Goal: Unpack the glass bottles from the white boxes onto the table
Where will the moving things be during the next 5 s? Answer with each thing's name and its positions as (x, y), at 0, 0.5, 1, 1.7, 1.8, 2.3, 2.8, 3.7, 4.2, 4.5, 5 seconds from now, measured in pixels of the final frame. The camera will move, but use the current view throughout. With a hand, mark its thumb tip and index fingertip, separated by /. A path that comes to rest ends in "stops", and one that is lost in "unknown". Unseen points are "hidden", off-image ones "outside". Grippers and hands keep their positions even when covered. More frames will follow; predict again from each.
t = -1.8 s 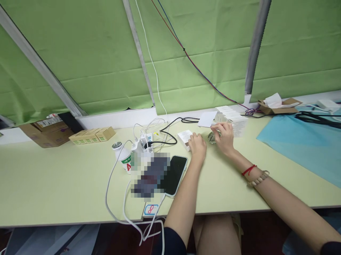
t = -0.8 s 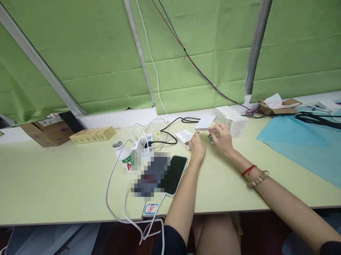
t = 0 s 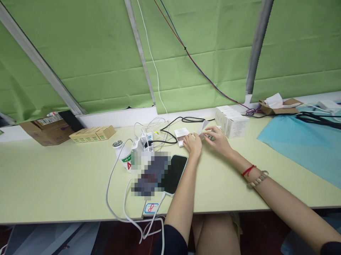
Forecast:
small white box with purple side: (204, 128) (202, 132) (200, 132) (201, 132) (201, 132) (200, 132) (198, 132) (201, 131) (198, 131) (196, 131) (196, 129)
left hand: (193, 134)/(194, 135) (192, 134)/(195, 134) (199, 134)/(195, 131) (197, 133)/(196, 135) (197, 134)/(194, 135) (195, 135)/(194, 132) (198, 140)/(192, 140) (201, 137)/(202, 139) (200, 137)/(200, 141) (201, 138)/(198, 140) (199, 132)/(198, 131)
right hand: (206, 136)/(202, 135) (202, 144)/(199, 140) (201, 148)/(195, 142) (205, 138)/(202, 137) (204, 139)/(202, 139) (203, 148)/(197, 145) (200, 152)/(197, 141) (201, 152)/(194, 148) (202, 150)/(198, 148) (203, 150)/(198, 149) (209, 140)/(204, 140)

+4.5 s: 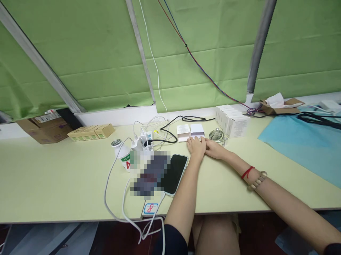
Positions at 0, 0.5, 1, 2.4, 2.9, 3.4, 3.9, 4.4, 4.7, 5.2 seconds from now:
white carton with red picture: (240, 127) (240, 127) (240, 127) (204, 135) (208, 132) (207, 131) (202, 136) stops
left hand: (201, 137)/(198, 139) (199, 131)/(199, 130) (226, 145)/(227, 145) (208, 134)/(199, 126) (199, 137)/(195, 130) (209, 134)/(198, 128) (193, 131)/(194, 130) (196, 131)/(196, 131) (192, 130)/(196, 133) (190, 131)/(196, 134)
right hand: (203, 150)/(198, 148) (210, 139)/(205, 139) (230, 126)/(249, 117) (203, 140)/(211, 124) (200, 140)/(214, 121) (202, 137)/(214, 121) (209, 131)/(209, 129) (206, 133)/(206, 130) (205, 134)/(203, 132) (210, 131)/(211, 133)

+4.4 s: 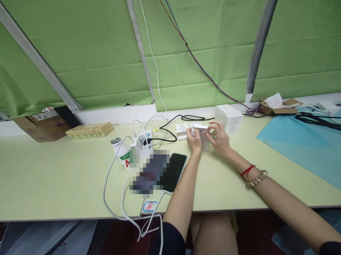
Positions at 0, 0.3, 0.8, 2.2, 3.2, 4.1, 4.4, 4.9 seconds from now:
white carton with red picture: (202, 136) (202, 136) (201, 136) (203, 136) (204, 135) (204, 135) (206, 134) (211, 134)
left hand: (195, 130)/(195, 130) (191, 129)/(195, 132) (189, 130)/(195, 133) (194, 128)/(190, 124) (198, 129)/(195, 124) (195, 129)/(199, 132) (199, 130)/(201, 132) (204, 130)/(205, 132)
right hand: (205, 132)/(205, 129) (205, 133)/(203, 131) (209, 130)/(210, 132) (211, 129)/(210, 131) (210, 129)/(208, 130) (208, 130)/(208, 129) (206, 130)/(209, 134) (206, 130)/(211, 136)

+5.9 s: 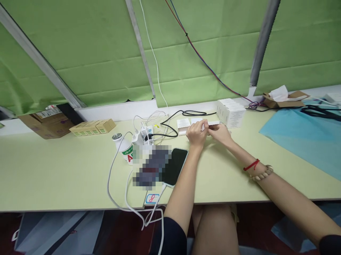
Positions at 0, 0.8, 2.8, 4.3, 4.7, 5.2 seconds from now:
white carton with red picture: (211, 127) (209, 129) (205, 130) (200, 127) (199, 127) (190, 129)
left hand: (205, 121)/(206, 123) (195, 125)/(201, 125) (197, 128)/(197, 127) (193, 125)/(197, 122) (194, 124)/(196, 122) (188, 126)/(188, 125)

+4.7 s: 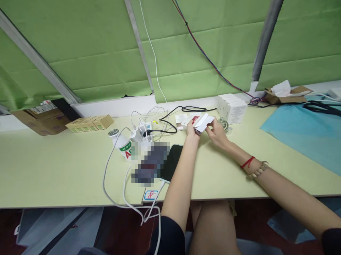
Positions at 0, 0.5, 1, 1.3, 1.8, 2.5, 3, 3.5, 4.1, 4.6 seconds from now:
white carton with red picture: (198, 123) (189, 125) (188, 127) (188, 125) (192, 121) (189, 123) stops
small yellowish glass bottle: hidden (212, 118) (209, 125) (216, 123) (209, 130) stops
small gold bottle cap: hidden (207, 118) (204, 125) (201, 139) (195, 164) (194, 168) (202, 137) (205, 136) (207, 134) (207, 134)
left hand: (193, 120)/(196, 118) (187, 122)/(187, 121) (188, 124)/(186, 127) (183, 123)/(184, 123) (183, 121)/(189, 115) (182, 123)/(187, 120) stops
right hand: (204, 126)/(205, 122) (210, 119)/(210, 116) (206, 124)/(206, 122) (209, 121)/(211, 125) (199, 136)/(200, 134) (196, 173)/(193, 169) (203, 137)/(202, 138) (205, 138)/(205, 137) (208, 134)/(206, 136) (207, 135)/(207, 137)

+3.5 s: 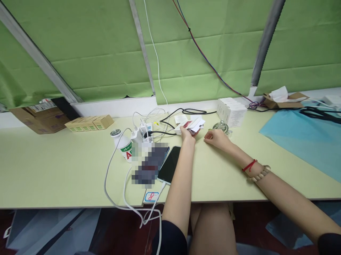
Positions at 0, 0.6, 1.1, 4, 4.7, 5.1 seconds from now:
white carton with red picture: (191, 125) (191, 126) (191, 126) (204, 126) (197, 123) (197, 124)
left hand: (184, 126)/(190, 122) (184, 126)/(189, 123) (185, 125)/(190, 123) (203, 123)/(205, 127) (189, 123)/(192, 123) (189, 123)/(192, 123)
right hand: (206, 140)/(206, 140) (209, 136)/(206, 138) (208, 137)/(207, 139) (207, 130)/(208, 127) (207, 129)/(206, 126) (209, 129)/(209, 128)

